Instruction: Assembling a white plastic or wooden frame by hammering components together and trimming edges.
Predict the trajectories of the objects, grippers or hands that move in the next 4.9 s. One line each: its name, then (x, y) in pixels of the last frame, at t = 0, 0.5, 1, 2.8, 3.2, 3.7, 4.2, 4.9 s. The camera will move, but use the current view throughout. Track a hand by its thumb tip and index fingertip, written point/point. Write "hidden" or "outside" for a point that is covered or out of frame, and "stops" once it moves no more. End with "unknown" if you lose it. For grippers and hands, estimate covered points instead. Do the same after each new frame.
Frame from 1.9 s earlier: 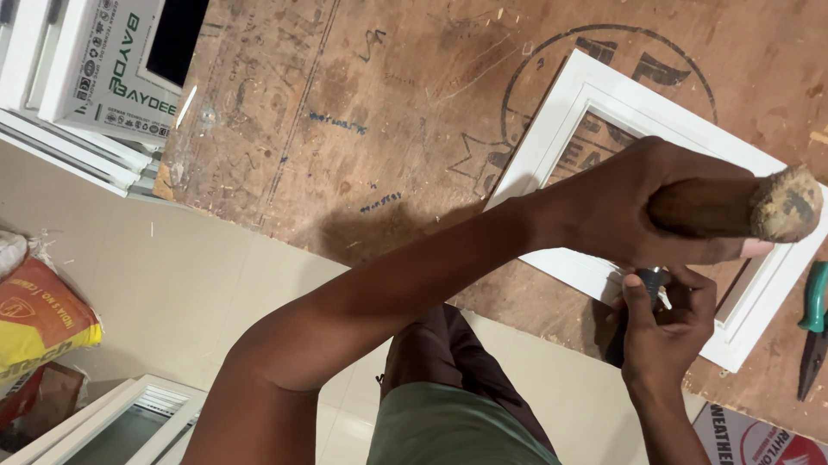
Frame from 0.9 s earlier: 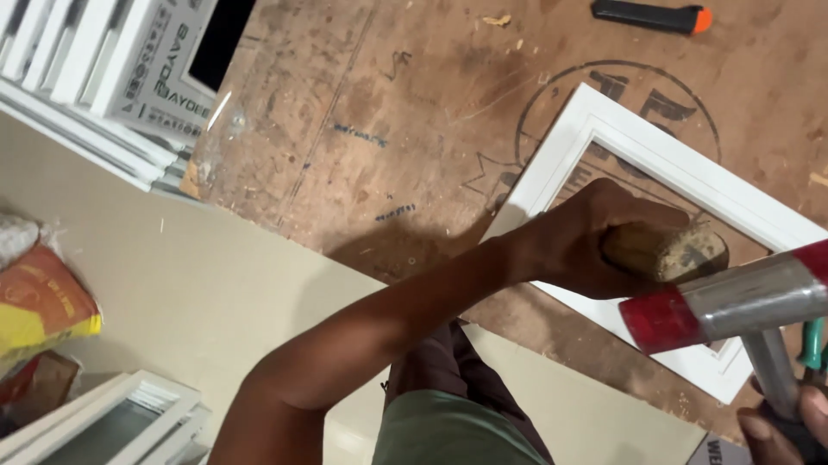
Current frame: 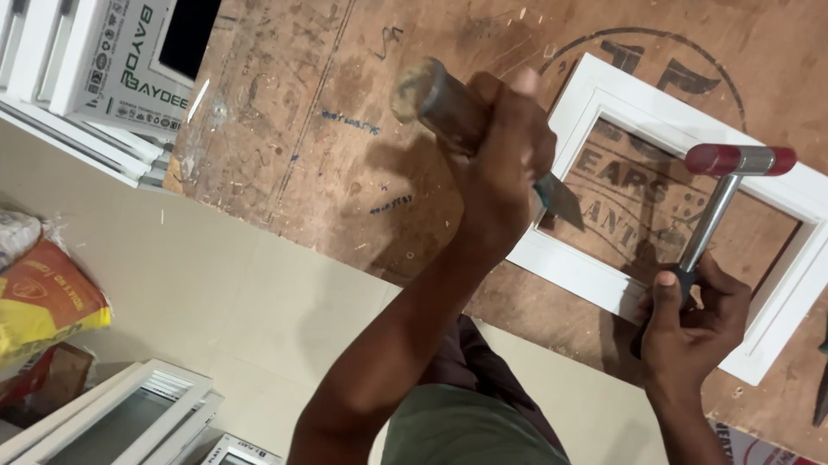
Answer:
wooden-handled chisel: (485, 139) (485, 158) (527, 162) (658, 228) (702, 257) (722, 268) (691, 252) (645, 231)
red-tipped mallet: (699, 239) (698, 243) (705, 240) hidden (731, 206) (705, 214) (696, 186) (690, 160)
left hand: (556, 116)/(540, 142) (600, 145)/(563, 124) (618, 153)/(573, 181) (702, 268)/(723, 202) (739, 304)/(809, 253) (780, 316)/(809, 294) (790, 295)/(774, 245) (731, 263)/(720, 200)
right hand: (662, 276)/(695, 271) (662, 276)/(693, 272) (664, 275)/(697, 272) outside (680, 255)/(695, 253) (683, 256)/(696, 242) (690, 222)/(702, 205) (697, 289)/(707, 267)

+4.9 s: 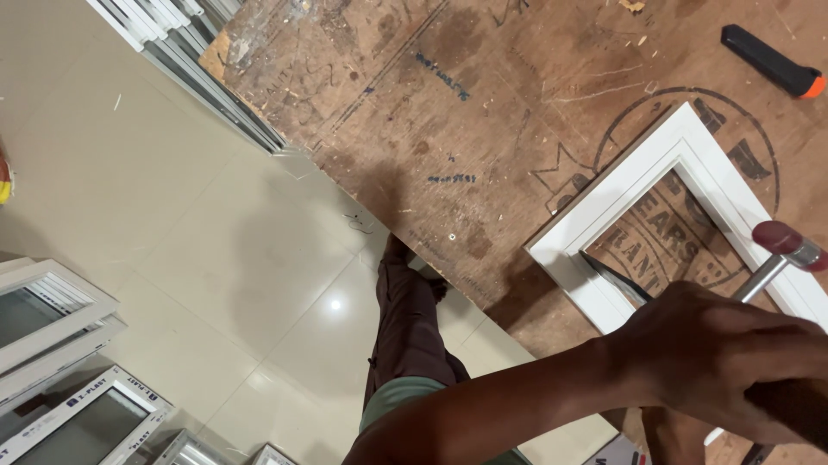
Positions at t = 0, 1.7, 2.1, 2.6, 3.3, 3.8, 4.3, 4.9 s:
wooden-handled chisel: (712, 355) (792, 220) (827, 144) (710, 161) (668, 175) stops
red-tipped mallet: (748, 291) outside (707, 405) (714, 411) stops
green-handled pliers: (775, 463) (775, 463) (775, 463) (775, 463) (676, 379) (655, 338) (632, 356) (658, 332)
small white window frame: (699, 275) (707, 305) (706, 332) stops
left hand: (801, 429)/(816, 365) outside outside (757, 166)/(743, 129) (681, 244)/(704, 230) (670, 238)/(699, 231) (671, 250)/(701, 228) (654, 263)/(675, 259)
right hand: (681, 398)/(694, 381) (725, 440)/(748, 423) (663, 433)/(686, 416) unknown

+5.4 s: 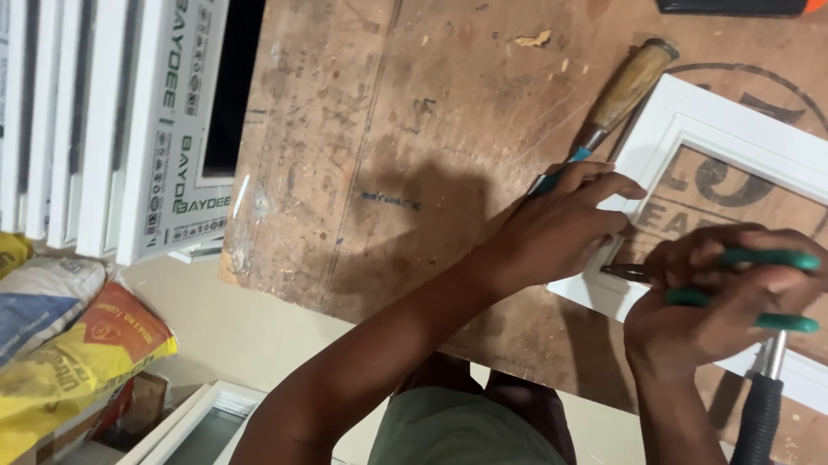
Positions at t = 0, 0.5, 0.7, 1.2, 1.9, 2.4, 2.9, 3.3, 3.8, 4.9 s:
wooden-handled chisel: (591, 138) (591, 138) (591, 138) (591, 138) (591, 138) (591, 138) (591, 138) (591, 138) (591, 138) (567, 150)
green-handled pliers: (699, 278) (699, 233) (700, 235) (744, 245) (754, 290) (707, 383) outside outside outside outside
left hand: (596, 243)/(617, 236) (588, 239)/(612, 249) (586, 243)/(618, 254) (610, 256)/(633, 252) (584, 302)/(610, 281) (565, 262)/(592, 249) (579, 259)/(602, 248) (575, 252)/(592, 240) (574, 251)/(593, 241) (567, 148)/(570, 101)
right hand: (766, 270)/(721, 247) (807, 173)/(742, 189) (798, 189)/(741, 197) outside/(787, 188) outside (793, 299)/(709, 278) (755, 377)/(674, 289) (795, 368)/(665, 329) outside/(715, 320) outside

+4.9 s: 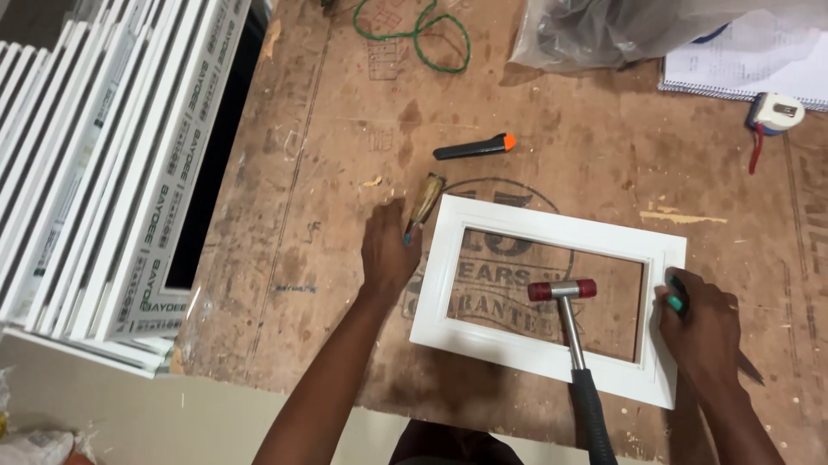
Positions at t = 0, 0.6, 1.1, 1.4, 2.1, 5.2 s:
wooden-handled chisel: (411, 230) (533, 195) outside outside outside (665, 463)
red-tipped mallet: (576, 355) (601, 361) outside outside outside hidden
green-handled pliers: (699, 320) (755, 257) stops
left hand: (415, 230)/(403, 203) (548, 204)/(539, 157) outside outside outside outside
right hand: (666, 298)/(679, 271) (584, 412)/(605, 380) outside outside outside unknown

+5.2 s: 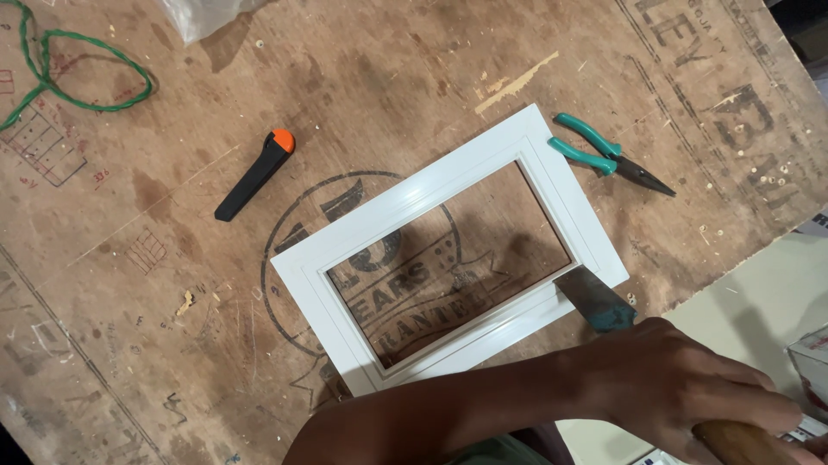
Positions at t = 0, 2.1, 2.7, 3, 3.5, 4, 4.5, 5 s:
wooden-handled chisel: (660, 368) (659, 176) (720, 138) outside (745, 92) (701, 95) (706, 123) (723, 101)
red-tipped mallet: hidden outside (604, 206) (588, 237) (626, 197) (627, 195) (623, 204) (630, 196)
left hand: outside/(788, 413) (723, 213)/(738, 183) (783, 179)/(768, 153) outside outside/(785, 121) (799, 122)/(733, 143) (792, 153)/(767, 133) (822, 124)/(733, 143)

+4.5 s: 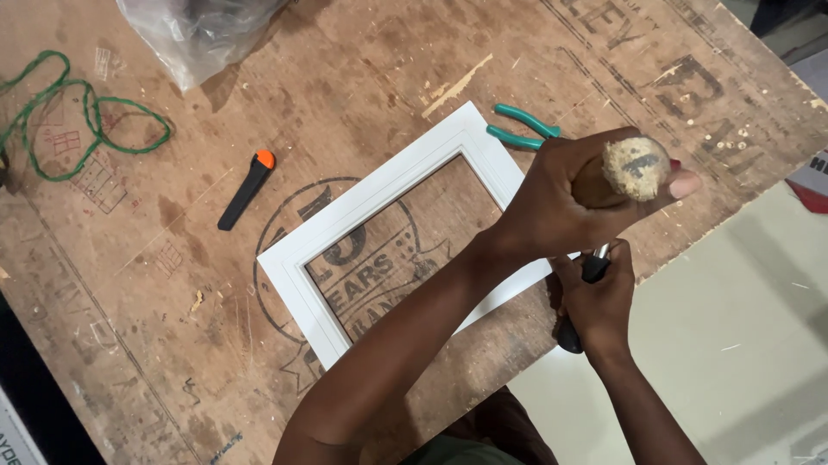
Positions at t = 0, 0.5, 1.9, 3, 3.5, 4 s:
wooden-handled chisel: (605, 181) (599, 165) (617, 175) (616, 226) (596, 262) (567, 144)
red-tipped mallet: (600, 253) (605, 245) (603, 250) hidden hidden outside
left hand: (680, 203)/(668, 184) (678, 179)/(624, 198) (693, 198)/(671, 189) (657, 249)/(641, 242) (629, 299)/(642, 272) (631, 150)/(611, 132)

